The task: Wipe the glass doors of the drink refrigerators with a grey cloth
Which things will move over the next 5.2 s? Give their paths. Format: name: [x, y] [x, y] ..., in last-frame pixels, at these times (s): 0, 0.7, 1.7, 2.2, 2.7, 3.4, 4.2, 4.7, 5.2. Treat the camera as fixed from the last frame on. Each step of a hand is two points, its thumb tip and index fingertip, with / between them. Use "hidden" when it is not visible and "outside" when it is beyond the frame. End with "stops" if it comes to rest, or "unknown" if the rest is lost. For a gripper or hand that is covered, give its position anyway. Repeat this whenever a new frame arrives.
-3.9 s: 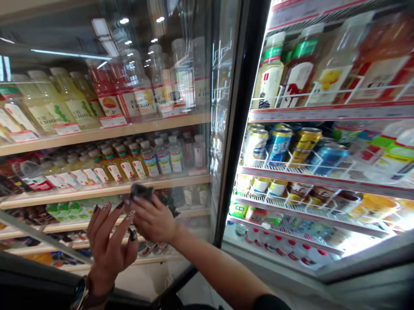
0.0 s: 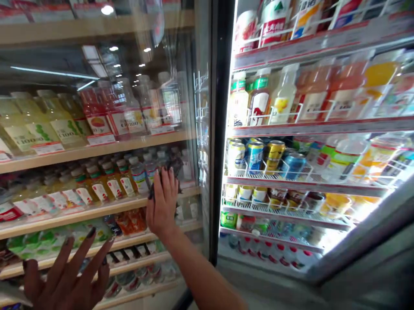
grey cloth: [159, 181] [150, 235] [114, 206] [92, 187] [73, 116] [93, 169] outside [96, 126] [144, 188]
black-framed glass fridge door: [110, 189] [94, 200] [44, 206] [54, 178] [67, 167] [105, 166] [110, 159] [107, 160] [103, 156]
left hand: [101, 259]/[107, 246] [103, 249]/[101, 240] [66, 280]/[58, 268] [68, 251]/[41, 238] [84, 231]/[63, 215] [86, 226]/[69, 214] [83, 227]/[68, 212] [84, 227]/[71, 212] [88, 223]/[72, 210]
right hand: [158, 201]/[163, 178] [144, 243]/[157, 228] unknown

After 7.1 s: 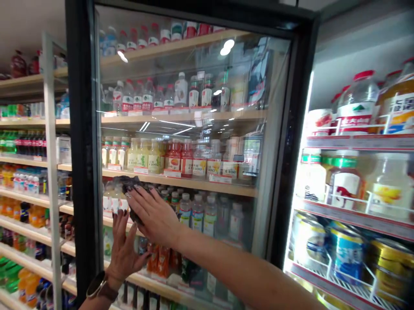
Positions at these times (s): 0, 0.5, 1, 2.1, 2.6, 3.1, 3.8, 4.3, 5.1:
grey cloth: [134, 195] [150, 207] [164, 252] [210, 182] [196, 136] [171, 193] [135, 147] [148, 252] [151, 201]
black-framed glass fridge door: [184, 194] [181, 189] [186, 182] [184, 182] [182, 182] [181, 184] [182, 183] [184, 183] [187, 185]
left hand: [149, 240]/[136, 224] [165, 211]/[169, 189] [164, 251]/[181, 240] [211, 190]/[220, 167] [206, 133]/[210, 105] [173, 189]/[193, 173] [140, 148]/[143, 123] [149, 249]/[170, 239] [150, 197]/[168, 181]
right hand: [135, 223]/[124, 202] [218, 208]/[215, 187] [226, 212]/[224, 192] [236, 202]/[251, 181] [238, 203]/[252, 182] stops

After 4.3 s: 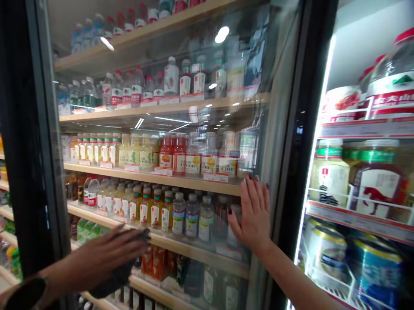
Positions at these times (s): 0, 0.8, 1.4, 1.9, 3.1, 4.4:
grey cloth: [120, 263] [122, 204] [136, 248] [177, 279] [129, 242] outside
black-framed glass fridge door: [166, 183] [170, 185] [173, 188] [173, 185] [169, 206] [111, 233]
left hand: [122, 258]/[148, 248] [124, 199]/[144, 181] [142, 240]/[167, 228] [180, 288]/[200, 266] [132, 242]/[140, 211] outside/[23, 288]

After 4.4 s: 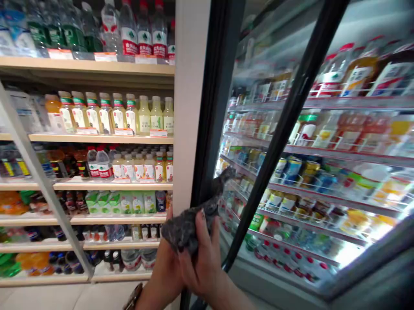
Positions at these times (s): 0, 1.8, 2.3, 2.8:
grey cloth: [193, 220] hidden outside outside
black-framed glass fridge door: [236, 164] outside outside [397, 171]

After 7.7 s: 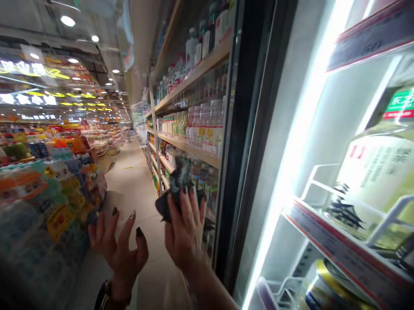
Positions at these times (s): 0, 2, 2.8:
grey cloth: [181, 194] [168, 192] [169, 150]
black-framed glass fridge door: [123, 181] hidden [160, 161]
right hand: [169, 221]/[165, 197] [164, 196]/[165, 183] [171, 169]/[164, 160]

